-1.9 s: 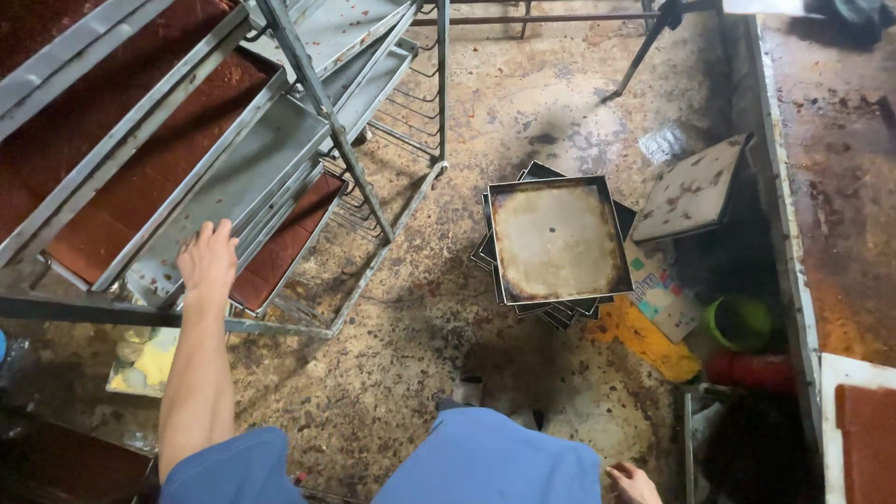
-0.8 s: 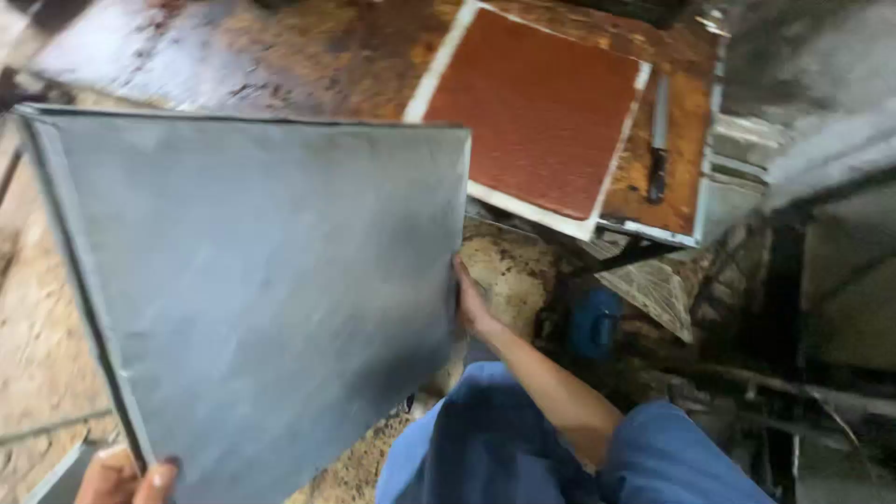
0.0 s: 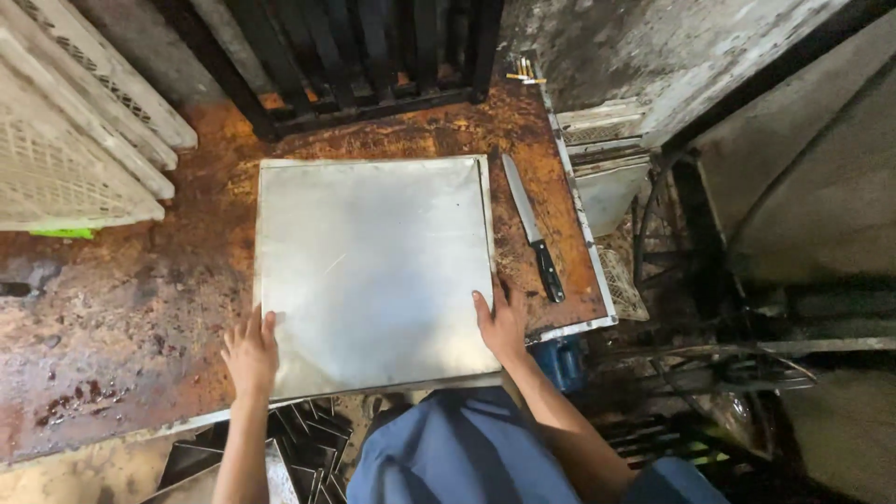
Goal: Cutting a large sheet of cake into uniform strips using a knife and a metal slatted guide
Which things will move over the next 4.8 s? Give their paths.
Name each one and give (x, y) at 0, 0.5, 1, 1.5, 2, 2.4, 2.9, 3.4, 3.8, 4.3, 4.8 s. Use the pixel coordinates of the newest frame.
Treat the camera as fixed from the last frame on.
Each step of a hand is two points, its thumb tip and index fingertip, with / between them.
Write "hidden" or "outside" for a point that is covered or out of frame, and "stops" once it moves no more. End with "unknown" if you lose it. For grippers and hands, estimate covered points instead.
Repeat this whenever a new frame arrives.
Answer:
silver metal tray: (378, 273) (383, 269) (384, 270) (396, 246) (435, 217) hidden hidden hidden hidden hidden (366, 190)
brown cake sheet with cut lines: hidden hidden hidden hidden (432, 175) hidden hidden hidden hidden hidden (367, 198)
white square cutting board: (371, 162) (371, 162) (421, 381) (291, 276) (458, 155) (407, 279) (401, 263) (403, 262) (404, 264) (393, 282) (389, 338)
left hand: (273, 315)/(261, 307) (273, 339)/(249, 349) (256, 322)/(261, 331) (293, 253)/(281, 252) (242, 264)/(213, 224) (244, 323)/(241, 302) (289, 343)/(279, 349) (290, 344)/(277, 353) (289, 349)/(276, 355) (289, 361)/(276, 367) (288, 422)/(277, 426)
right hand: (475, 293)/(491, 275) (489, 331)/(519, 327) (501, 318)/(517, 336) (494, 248)/(508, 244) (519, 248)/(522, 226) (513, 288)/(524, 281) (499, 335)/(528, 344) (520, 337)/(539, 343) (530, 340)/(531, 354) (516, 364)/(520, 385) (518, 419)/(530, 421)

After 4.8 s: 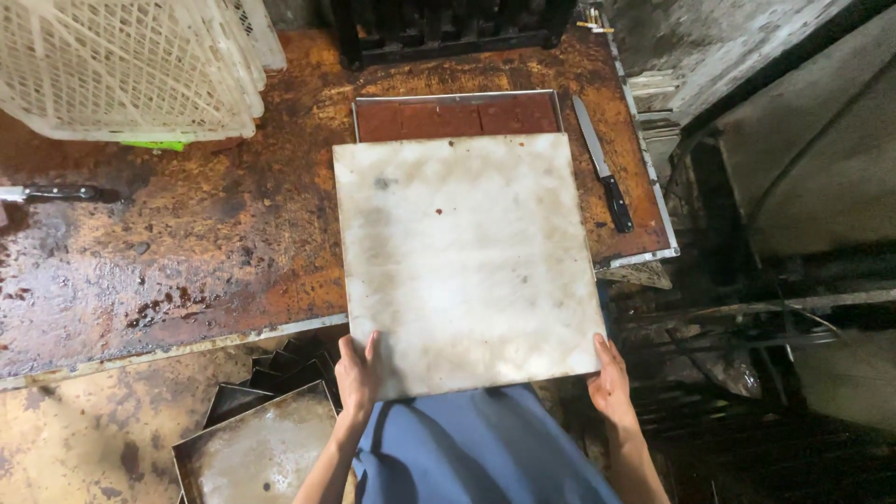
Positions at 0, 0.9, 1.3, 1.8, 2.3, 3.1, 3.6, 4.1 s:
silver metal tray: (456, 112) (456, 112) (472, 195) (498, 218) (438, 377) outside outside outside
brown cake sheet with cut lines: (456, 120) (456, 120) (473, 195) (497, 219) (439, 384) outside outside outside
white square cutting board: (465, 263) (469, 17) outside outside outside hidden hidden hidden
left hand: (374, 334)/(359, 342) outside (383, 209)/(363, 218) (413, 272)/(415, 281) outside outside unknown
right hand: (595, 334)/(603, 338) (603, 196)/(602, 178) (581, 285)/(570, 283) (591, 283)/(588, 268) (558, 346)/(539, 335) outside outside outside

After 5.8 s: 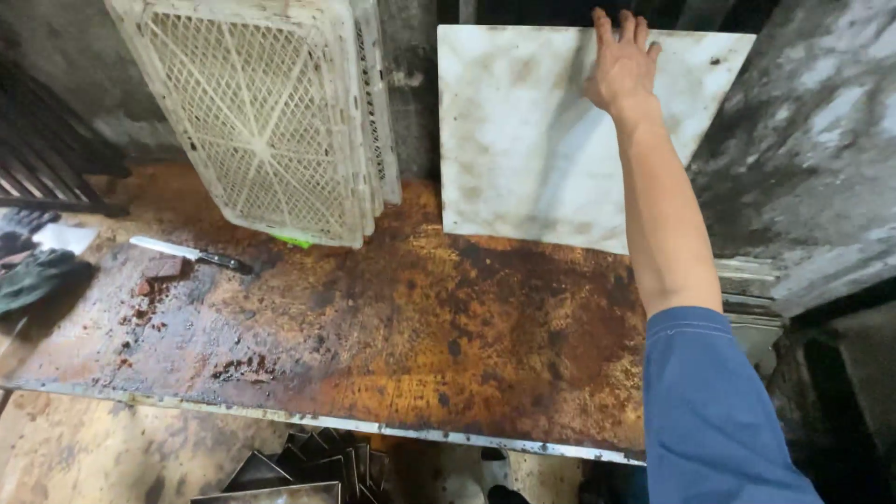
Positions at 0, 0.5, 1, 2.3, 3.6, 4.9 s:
white square cutting board: (567, 133) (543, 338) (488, 310) stops
stained dark baking pan: hidden hidden outside outside outside (513, 330)
right hand: (601, 75)/(600, 15) (548, 420)/(535, 396) outside outside outside (598, 345)/(636, 363)

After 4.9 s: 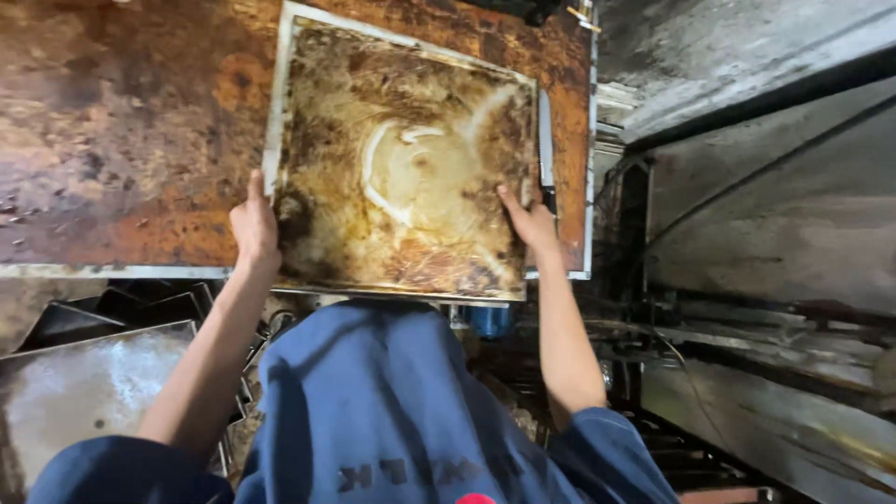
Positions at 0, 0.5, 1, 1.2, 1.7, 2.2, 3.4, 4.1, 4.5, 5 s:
stained dark baking pan: (406, 168) (246, 206) outside outside (50, 443) (126, 409) stops
uncut brown cake sheet: hidden (364, 226) (364, 226) (364, 226) (364, 226) (364, 226) (399, 148) (413, 106) (428, 133) (392, 157)
left hand: (262, 173)/(275, 200) (8, 266)/(51, 250) unknown
right hand: (497, 187)/(526, 203) (418, 170)/(445, 147) (127, 424)/(90, 380) (218, 378)/(210, 359) (447, 372)/(456, 356) (439, 335)/(443, 329) (478, 181)/(520, 153) (527, 141)/(543, 125) (587, 211)/(559, 199) (488, 170)/(503, 172)

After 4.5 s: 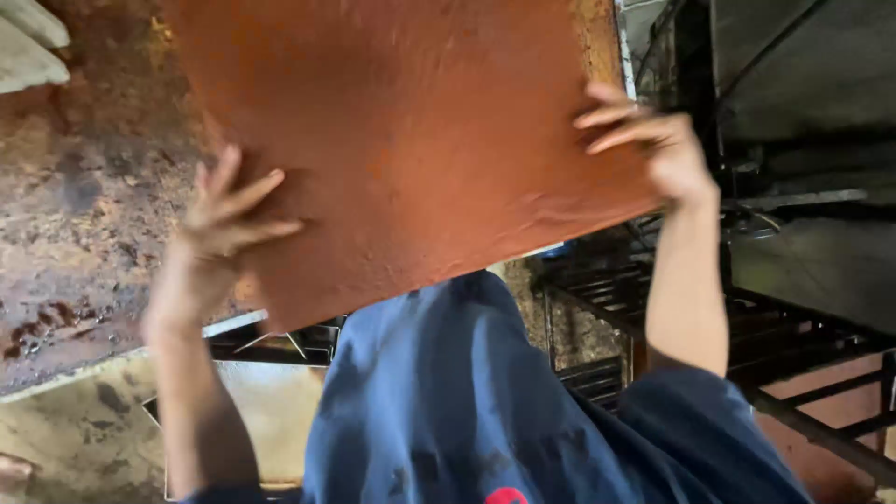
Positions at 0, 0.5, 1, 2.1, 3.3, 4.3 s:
uncut brown cake sheet: (413, 140) (394, 132) (392, 139) (400, 139) stops
left hand: (237, 235)/(269, 203) (273, 143)/(262, 140) (288, 138)/(272, 120) (378, 214)/(361, 177) (383, 226)/(363, 189) (380, 225)/(365, 200)
right hand: (633, 151)/(595, 138) (504, 102)/(523, 95) (503, 122)/(521, 117) (469, 191)/(478, 150) (433, 220)/(449, 186) (436, 220)/(451, 187)

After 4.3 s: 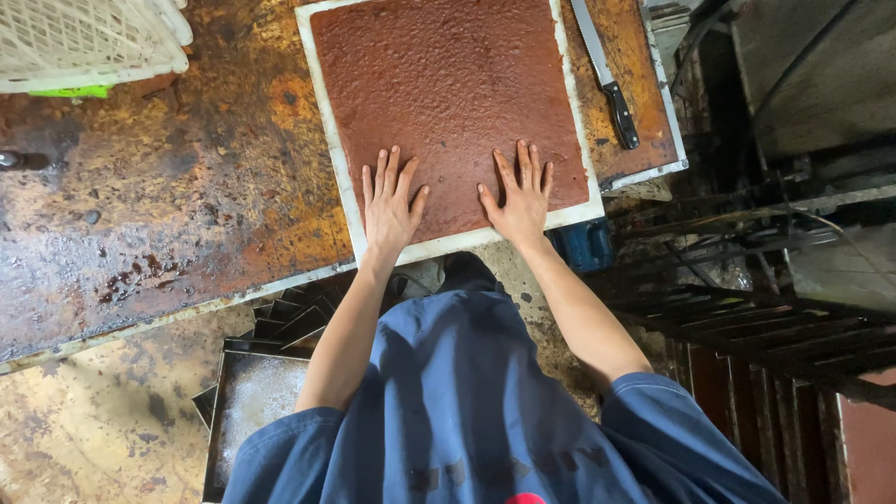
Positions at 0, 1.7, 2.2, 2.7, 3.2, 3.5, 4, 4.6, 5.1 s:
black slatted metal guide: hidden hidden hidden (467, 57) (452, 131) (452, 142) (455, 133) stops
long black-handled knife: (603, 70) (603, 70) (603, 70) (603, 70) (603, 70) (603, 70) (600, 77) (554, 64) (533, 49)

